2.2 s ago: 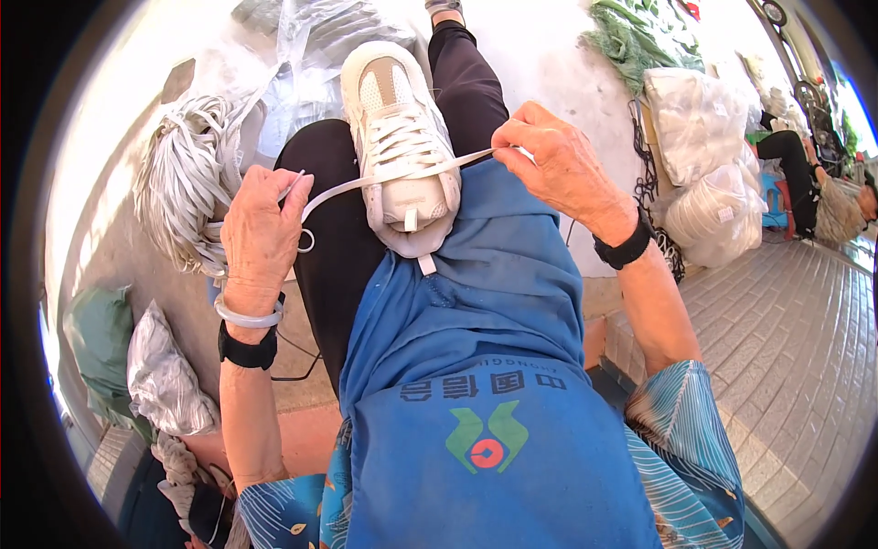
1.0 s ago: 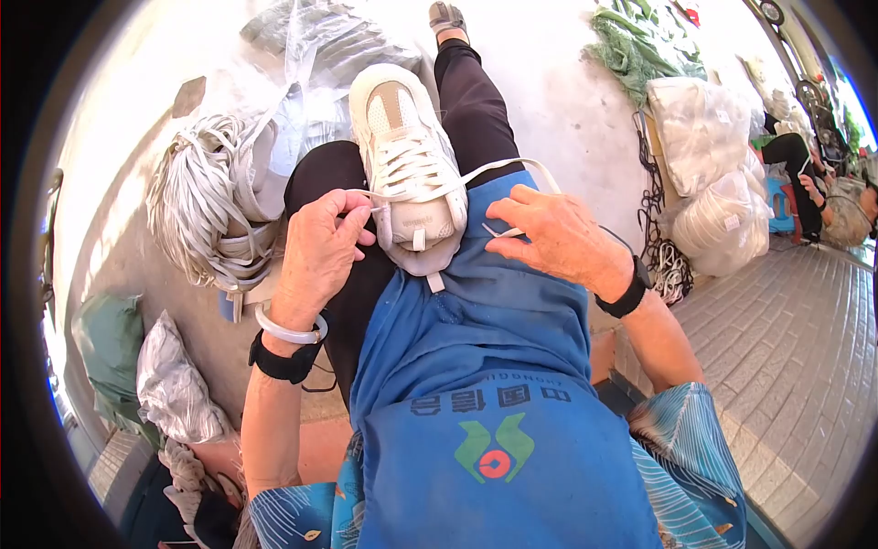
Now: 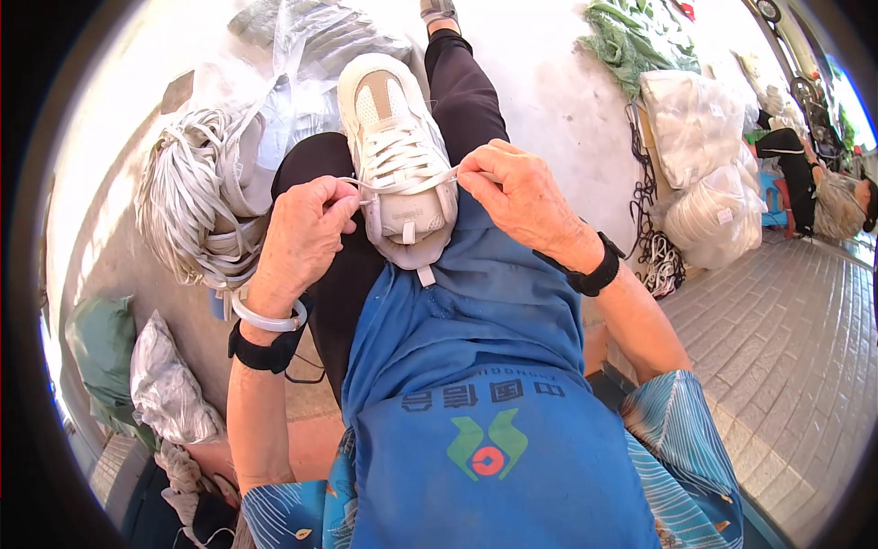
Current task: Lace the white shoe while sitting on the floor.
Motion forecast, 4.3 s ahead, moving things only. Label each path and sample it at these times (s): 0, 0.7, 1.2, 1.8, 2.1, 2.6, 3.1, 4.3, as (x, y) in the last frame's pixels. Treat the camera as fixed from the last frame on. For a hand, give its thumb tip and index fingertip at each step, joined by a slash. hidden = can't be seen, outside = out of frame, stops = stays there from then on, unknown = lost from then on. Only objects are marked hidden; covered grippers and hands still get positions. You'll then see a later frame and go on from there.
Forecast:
left hand: (355, 197)/(357, 203) (365, 201)/(357, 195) (365, 214)/(359, 193) (375, 206)/(380, 199) (376, 218)/(373, 212) (485, 421)/(484, 417) (382, 230)/(406, 249) (300, 272)/(316, 302)
right hand: (469, 173)/(470, 177) (451, 176)/(460, 177) (445, 206)/(456, 187) (451, 202)/(444, 189) (430, 219)/(431, 209) (462, 375)/(464, 358) (404, 391)/(407, 378) (483, 217)/(482, 226)

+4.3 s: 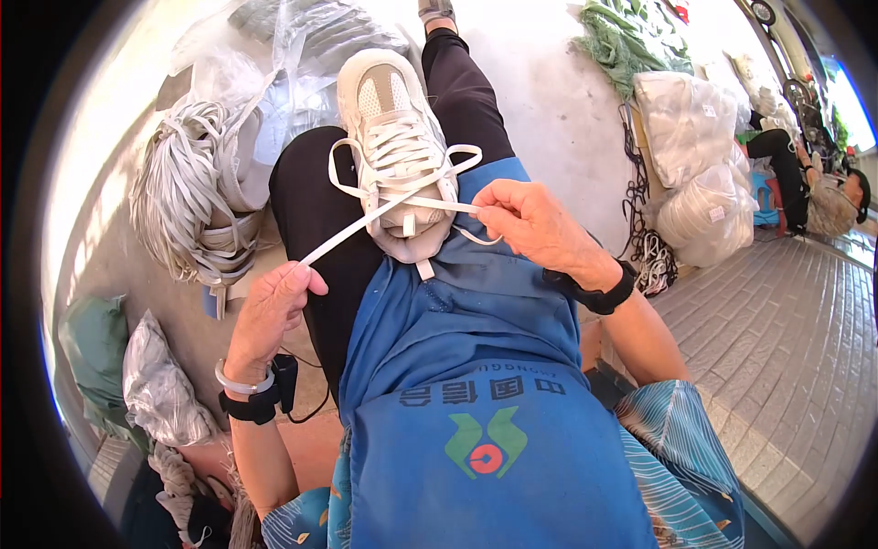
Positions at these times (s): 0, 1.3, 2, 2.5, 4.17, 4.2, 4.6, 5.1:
left hand: (298, 266)/(313, 296) (256, 248)/(264, 266) (281, 258)/(284, 273) (301, 229)/(310, 225) (380, 198)/(377, 190) (379, 198)/(377, 190) (382, 200)/(378, 193) (383, 207)/(378, 195)
right hand: (482, 211)/(481, 220) (512, 233)/(501, 223) (540, 233)/(527, 235) (492, 204)/(483, 192) (480, 178)/(470, 167) (483, 176)/(472, 164) (471, 175)/(458, 160) (461, 181)/(450, 174)

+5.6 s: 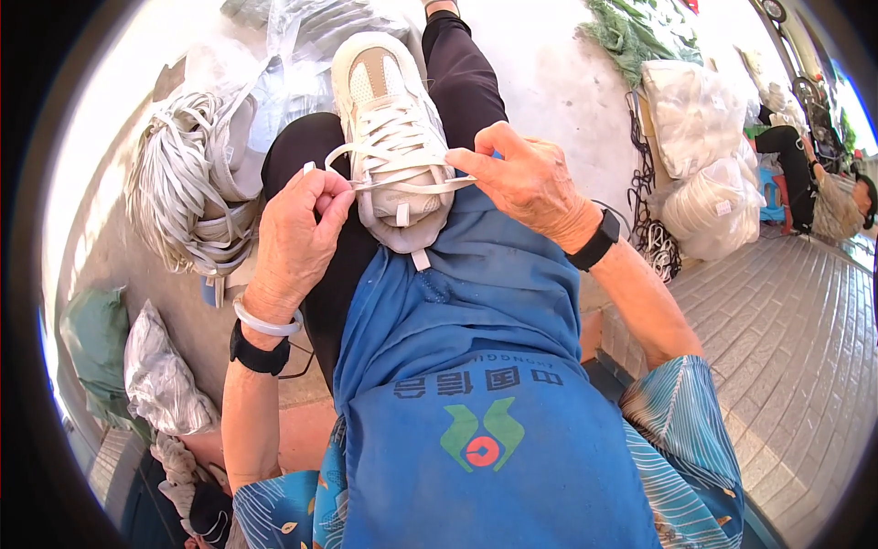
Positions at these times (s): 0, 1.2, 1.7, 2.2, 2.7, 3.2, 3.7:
flat white shoelace: (401, 173) (402, 172) (402, 169) (400, 158) stops
left hand: (346, 195)/(341, 191) (347, 200)/(345, 192) (405, 209)/(406, 204) (423, 193)/(427, 184) (421, 187)/(422, 169) (423, 185)/(426, 169) (414, 189)/(412, 186)
right hand: (477, 169)/(462, 163) (478, 190)/(481, 171) (482, 190)/(478, 183) (471, 165)/(466, 158) (468, 176)/(470, 175) (463, 175)/(457, 171) (470, 170)/(472, 162)

